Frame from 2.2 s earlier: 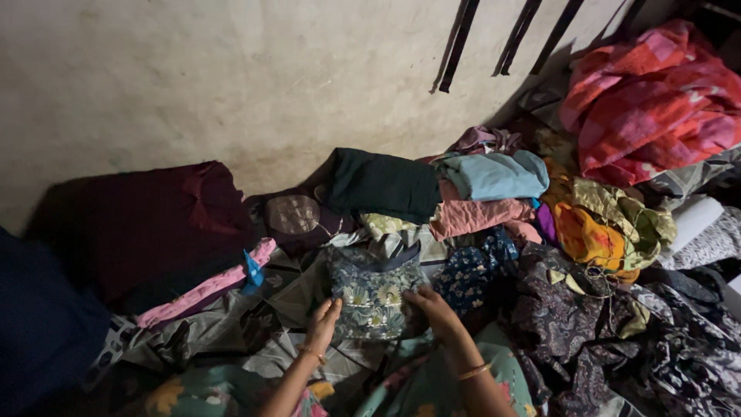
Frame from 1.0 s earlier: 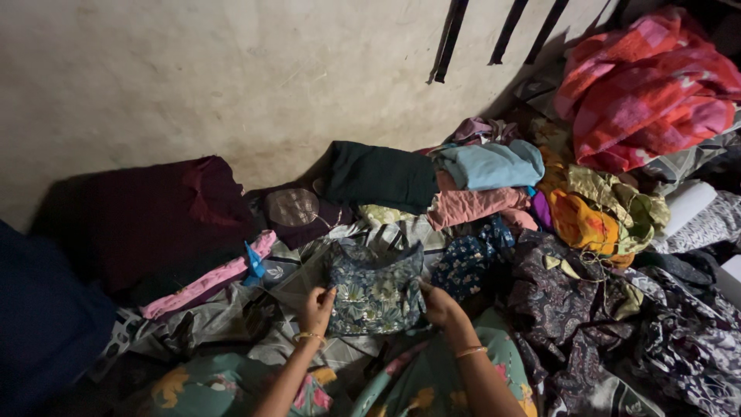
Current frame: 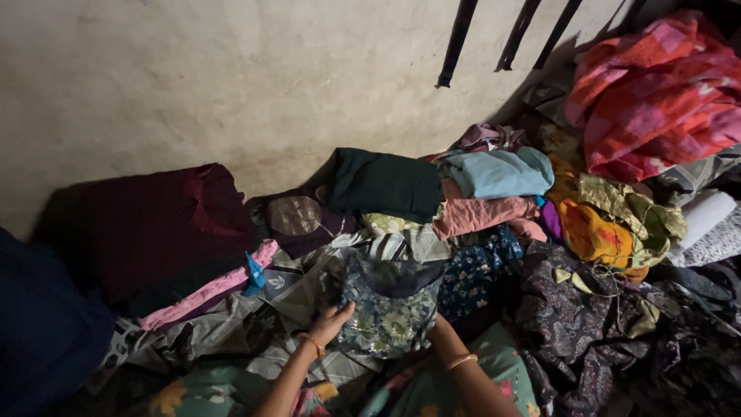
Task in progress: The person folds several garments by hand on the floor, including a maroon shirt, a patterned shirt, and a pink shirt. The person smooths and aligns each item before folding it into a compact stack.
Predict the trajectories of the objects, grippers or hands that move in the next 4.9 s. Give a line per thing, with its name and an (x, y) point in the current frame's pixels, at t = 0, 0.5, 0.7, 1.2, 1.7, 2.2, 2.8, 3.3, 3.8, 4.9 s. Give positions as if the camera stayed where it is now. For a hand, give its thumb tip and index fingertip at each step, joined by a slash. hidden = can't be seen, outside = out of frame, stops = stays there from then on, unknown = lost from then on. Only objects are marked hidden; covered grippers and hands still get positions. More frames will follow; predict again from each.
blue-green floral patterned shirt: (388, 308) (375, 303) (374, 303) (371, 306) (370, 304) (370, 304) (372, 311) (371, 313) stops
left hand: (352, 303)/(351, 317) (343, 300)/(343, 294) (343, 301)/(335, 282) (339, 298)/(329, 278) (369, 322)/(366, 293) (354, 309)/(338, 284) (343, 303)/(326, 284) (342, 302)/(326, 291) (338, 305)/(322, 305) (343, 312)/(343, 315)
right hand: (403, 299)/(390, 300) (432, 279)/(411, 288) (416, 286)/(410, 292) (413, 292)/(426, 286) (372, 311)/(376, 285) (389, 300)/(398, 278) (410, 290)/(416, 283) (408, 293)/(421, 278) (411, 290)/(420, 289) (404, 294)/(406, 299)

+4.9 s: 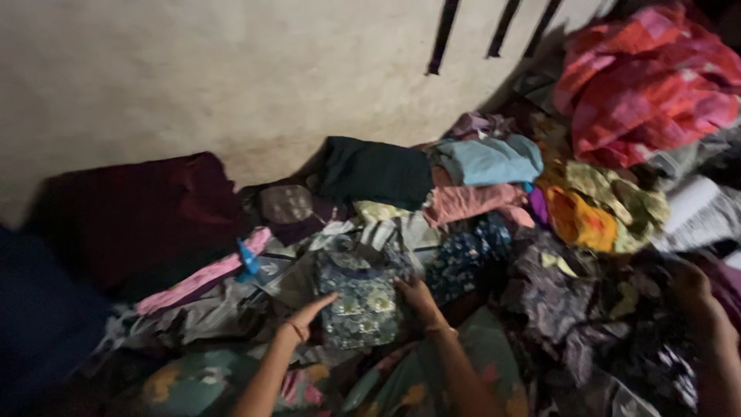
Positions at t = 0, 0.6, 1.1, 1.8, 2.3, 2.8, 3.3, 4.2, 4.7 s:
blue-green floral patterned shirt: (360, 299) (345, 275) (116, 144) (140, 190) (134, 199) stops
pink shirt: (472, 202) (472, 202) (472, 202) (472, 202) (472, 202) (472, 202) (478, 198) (490, 207) (379, 259)
left hand: (334, 295)/(335, 298) (311, 269)/(317, 268) (129, 181)/(125, 180) (155, 209)/(136, 219) (279, 249)/(248, 246) (344, 284)/(333, 263) (345, 277)/(331, 255) (343, 278)/(331, 256) (322, 271)/(318, 261)
right hand: (393, 276)/(396, 281) (394, 267)/(385, 272) (394, 267)/(387, 270) (391, 269)/(384, 274) (387, 273)/(383, 276) (416, 250)/(416, 247) (456, 208)/(447, 211) (517, 192)/(508, 194) (433, 245)/(424, 244)

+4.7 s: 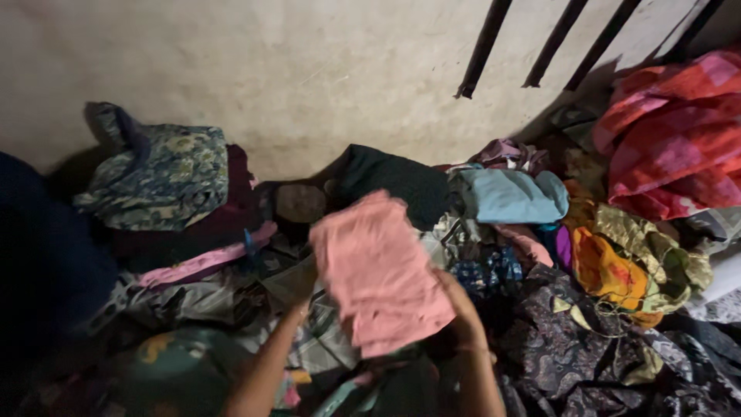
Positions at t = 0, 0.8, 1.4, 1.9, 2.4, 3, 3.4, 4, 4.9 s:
pink shirt: (380, 276) (368, 290) (396, 293) (403, 286) (392, 288) (364, 319) (361, 318) (360, 314) (373, 291)
left hand: (324, 276)/(322, 266) (318, 282)/(327, 280) (341, 298)/(336, 307) (345, 301)/(346, 315) (314, 279)/(321, 280) (202, 268)/(208, 272) (261, 283)/(258, 280) (345, 342)/(345, 320) (303, 290)/(313, 287)
right hand: (437, 271)/(430, 268) (328, 318)/(352, 287) (461, 272)/(468, 264) (336, 330)/(353, 299) (472, 268)/(464, 260) (528, 287)/(523, 283) (507, 276)/(499, 279) (491, 271)/(489, 288) (538, 266)/(523, 254)

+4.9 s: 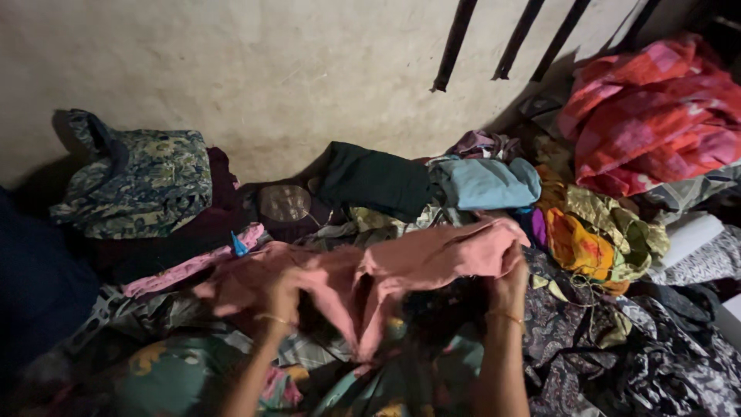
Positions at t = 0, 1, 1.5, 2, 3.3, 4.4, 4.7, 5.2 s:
pink shirt: (365, 278) (375, 289) (374, 288) (399, 292) (387, 294) (390, 189) (378, 140) (381, 159)
left hand: (294, 284)/(304, 280) (292, 312)/(287, 297) (304, 307)/(298, 300) (351, 282)/(351, 274) (319, 316)/(319, 301) (144, 115)/(145, 99) (73, 69)/(79, 40) (131, 38)/(126, 21)
right hand: (517, 242)/(502, 232) (392, 308)/(398, 274) (416, 269)/(422, 268) (608, 312)/(610, 301) (487, 277)/(483, 260) (716, 142)/(714, 138) outside/(739, 142) (710, 113)/(707, 107)

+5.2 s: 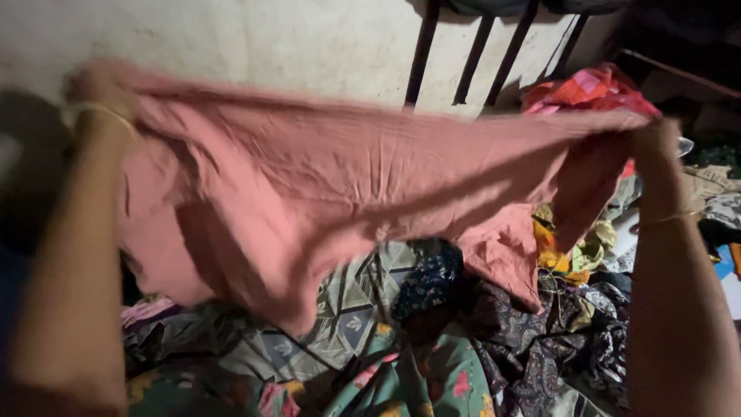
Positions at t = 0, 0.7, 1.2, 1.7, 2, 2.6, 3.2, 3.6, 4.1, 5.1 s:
pink shirt: (365, 185) (355, 271) (380, 312) stops
left hand: (133, 93)/(129, 78) (200, 365)/(194, 357) (299, 317)/(290, 308) (301, 327)/(284, 303) (300, 321)/(285, 298) (299, 323)/(286, 301) (299, 321)/(286, 300) (342, 318)/(346, 302) (378, 313)/(379, 315) (405, 314)/(405, 312)
right hand: (624, 129)/(621, 125) (640, 263)/(642, 252) (463, 293)/(473, 272) (405, 312)/(420, 293) (400, 311)/(405, 294) (382, 319)/(387, 313) (411, 299)/(418, 299) (454, 274)/(449, 278) (469, 283)/(464, 285) (473, 280)/(466, 282)

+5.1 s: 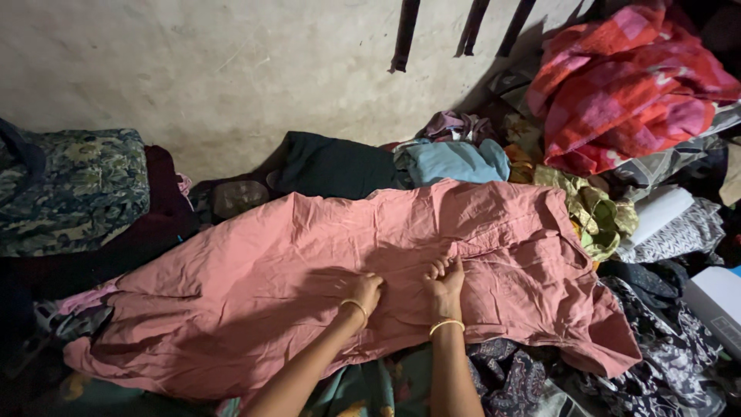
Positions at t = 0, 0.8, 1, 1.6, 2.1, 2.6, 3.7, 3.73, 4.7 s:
pink shirt: (361, 280) (361, 280) (361, 280) (361, 280) (361, 280) (368, 277) (342, 260) (346, 263) (353, 278)
left hand: (381, 285)/(381, 283) (370, 281)/(365, 273) (379, 283)/(378, 279) (320, 270)/(316, 260) (238, 291)/(230, 281) (171, 379)/(160, 346) (43, 330)/(51, 292) (40, 328)/(50, 292) (154, 270)/(155, 254)
right hand: (458, 252)/(450, 254) (456, 252)/(448, 252) (456, 251)/(448, 252) (456, 254)/(448, 254) (439, 239)/(431, 251) (414, 244)/(410, 259) (572, 290)/(566, 285) (579, 295)/(573, 290) (538, 243)/(551, 222)

